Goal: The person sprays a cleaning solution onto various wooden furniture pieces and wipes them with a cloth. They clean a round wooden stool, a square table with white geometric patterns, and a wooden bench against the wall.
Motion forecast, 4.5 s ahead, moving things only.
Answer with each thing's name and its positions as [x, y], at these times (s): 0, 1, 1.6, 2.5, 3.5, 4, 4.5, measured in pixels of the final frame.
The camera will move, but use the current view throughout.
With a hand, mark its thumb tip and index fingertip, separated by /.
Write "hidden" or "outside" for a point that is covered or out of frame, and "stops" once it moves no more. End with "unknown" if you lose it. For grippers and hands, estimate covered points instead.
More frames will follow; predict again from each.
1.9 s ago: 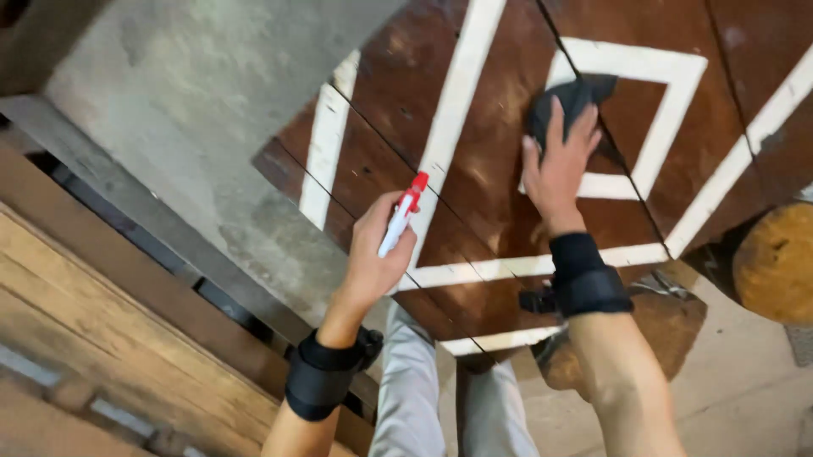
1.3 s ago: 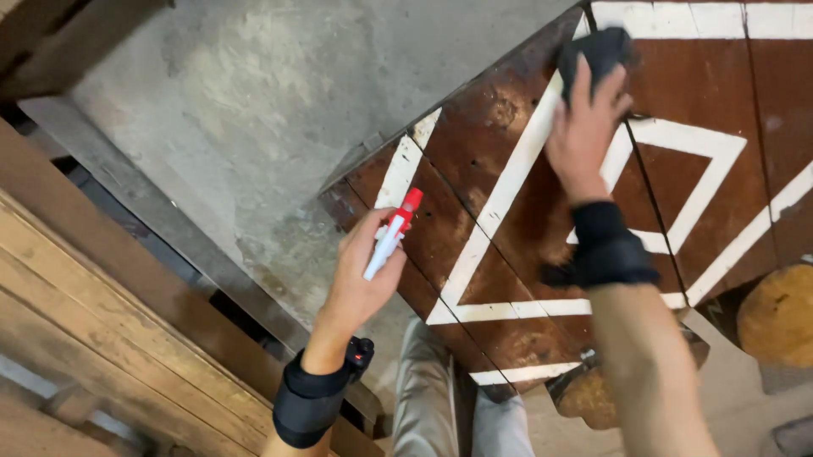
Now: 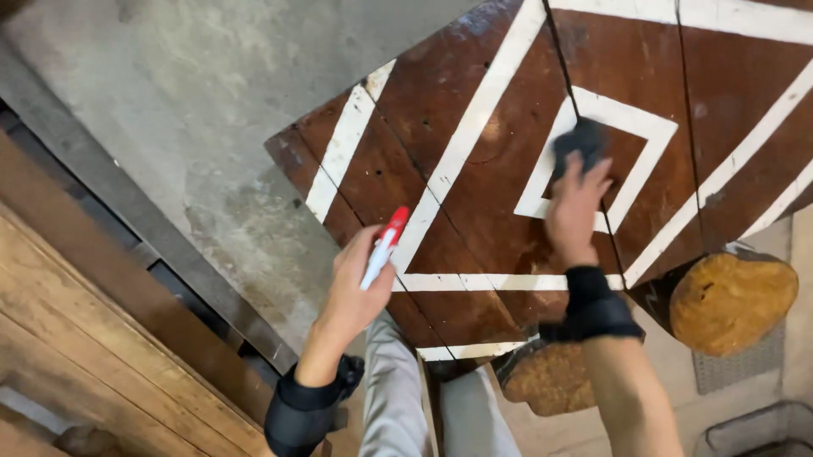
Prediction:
white spray bottle with red nozzle: [380, 260] [376, 381] outside outside outside outside outside
dark cleaning cloth: [579, 150] [590, 222] [592, 327] outside outside outside outside
left hand: [386, 260]/[384, 231] [385, 362]/[385, 336] outside outside outside outside outside
right hand: [555, 185]/[566, 156] [562, 247]/[579, 214] [579, 362]/[600, 301] outside outside outside outside

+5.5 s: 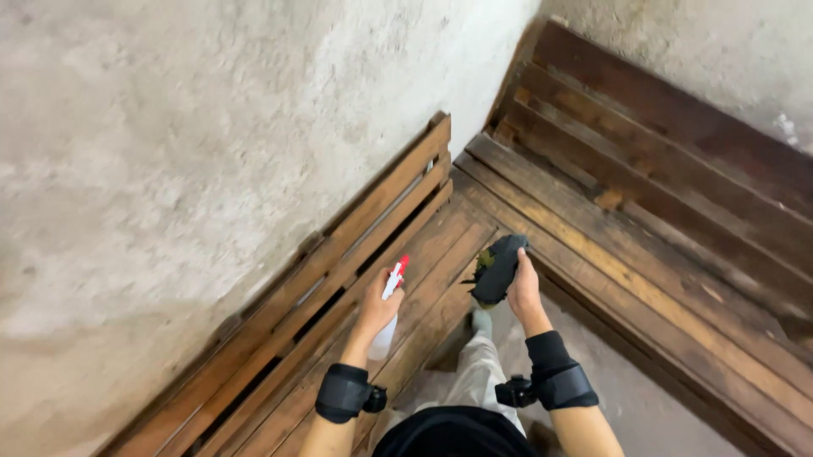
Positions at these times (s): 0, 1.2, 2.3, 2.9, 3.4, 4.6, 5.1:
white spray bottle with red nozzle: [387, 307] [450, 201] [425, 213] [410, 244] [373, 311] [334, 359] [329, 352]
dark cleaning cloth: [498, 269] [446, 128] [422, 162] [401, 184] [355, 234] [332, 245] [335, 246]
left hand: [398, 288]/[397, 274] [446, 186]/[437, 179] [421, 195]/[413, 190] [402, 224]/[394, 225] [364, 292]/[354, 288] [325, 337]/[310, 333] [316, 328]/[301, 319]
right hand: [521, 249]/[508, 242] [443, 131]/[449, 124] [436, 165]/[425, 153] [397, 188]/[400, 172] [360, 237]/[358, 214] [330, 248]/[333, 228] [326, 244]/[334, 229]

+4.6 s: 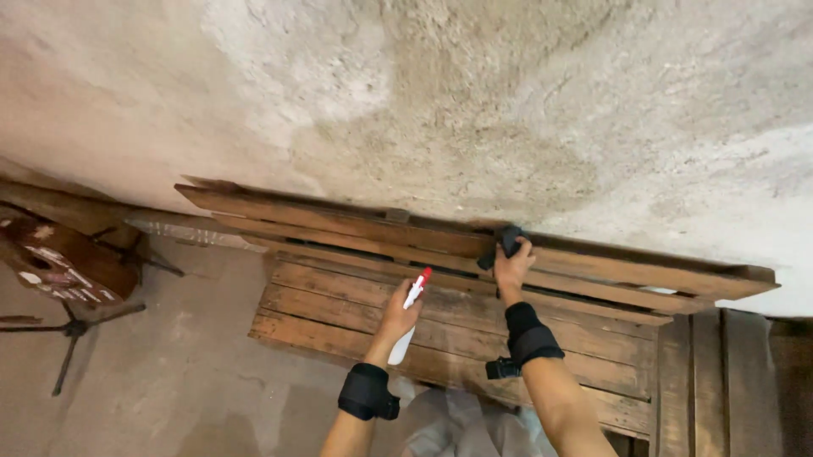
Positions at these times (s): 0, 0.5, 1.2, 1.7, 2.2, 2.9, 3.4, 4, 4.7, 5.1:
white spray bottle with red nozzle: [408, 316] [410, 309] [401, 295] [353, 287] [308, 284] [308, 284] [267, 265] [180, 257] [167, 266] [119, 247]
dark cleaning cloth: [503, 245] [503, 245] [496, 247] [507, 247] [418, 233] [398, 230] [410, 225] [303, 211] [269, 211] [211, 195]
left hand: [421, 297]/[416, 281] [423, 285]/[423, 267] [414, 274]/[416, 261] [371, 266]/[373, 256] [328, 267]/[334, 254] [328, 264]/[328, 249] [284, 248]/[289, 235] [203, 251]/[208, 238] [183, 262]/[196, 247] [120, 254]/[140, 240]
right hand: [499, 246]/[521, 236] [501, 237]/[519, 235] [496, 241]/[513, 239] [500, 242]/[521, 241] [417, 228]/[434, 224] [395, 223]/[410, 221] [407, 223]/[423, 216] [299, 211]/[313, 200] [270, 213]/[283, 200] [209, 205]/[217, 186]

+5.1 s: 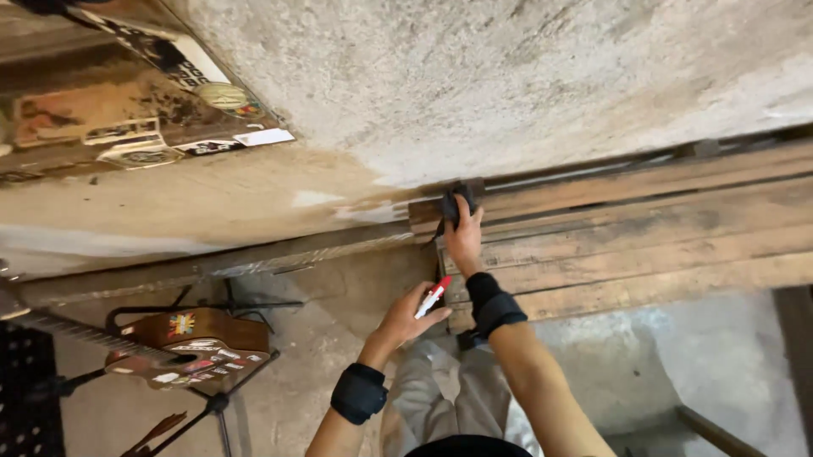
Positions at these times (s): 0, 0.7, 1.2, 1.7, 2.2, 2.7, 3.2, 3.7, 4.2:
white spray bottle with red nozzle: [428, 305] [506, 303] [435, 281] [433, 285] [434, 280] [426, 270] stops
dark cleaning cloth: [455, 204] [529, 190] [504, 192] [480, 197] stops
left hand: [449, 312]/[437, 287] [545, 327]/[524, 280] [462, 296]/[444, 256] [459, 282]/[445, 261] [453, 255]/[444, 248] [443, 244]/[435, 236] [436, 242]/[430, 240] [437, 244]/[430, 240] [443, 244]/[435, 239]
right hand: [452, 218]/[464, 192] [538, 179]/[539, 173] [506, 186]/[525, 178] [475, 199]/[487, 195] [480, 181]/[496, 193] stops

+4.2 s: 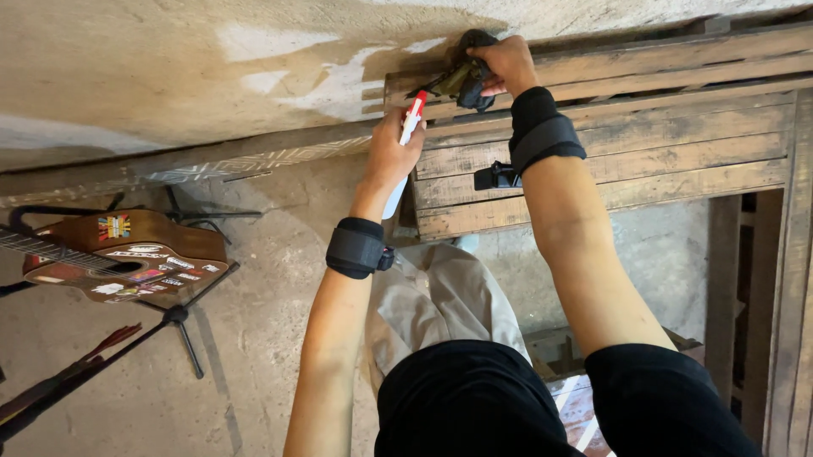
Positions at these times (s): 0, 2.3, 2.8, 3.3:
white spray bottle with red nozzle: [403, 151] [412, 129] [400, 134] [398, 137]
left hand: [422, 121]/[413, 116] [433, 100]/[427, 100] [420, 102]/[410, 102] [414, 105]/[403, 103]

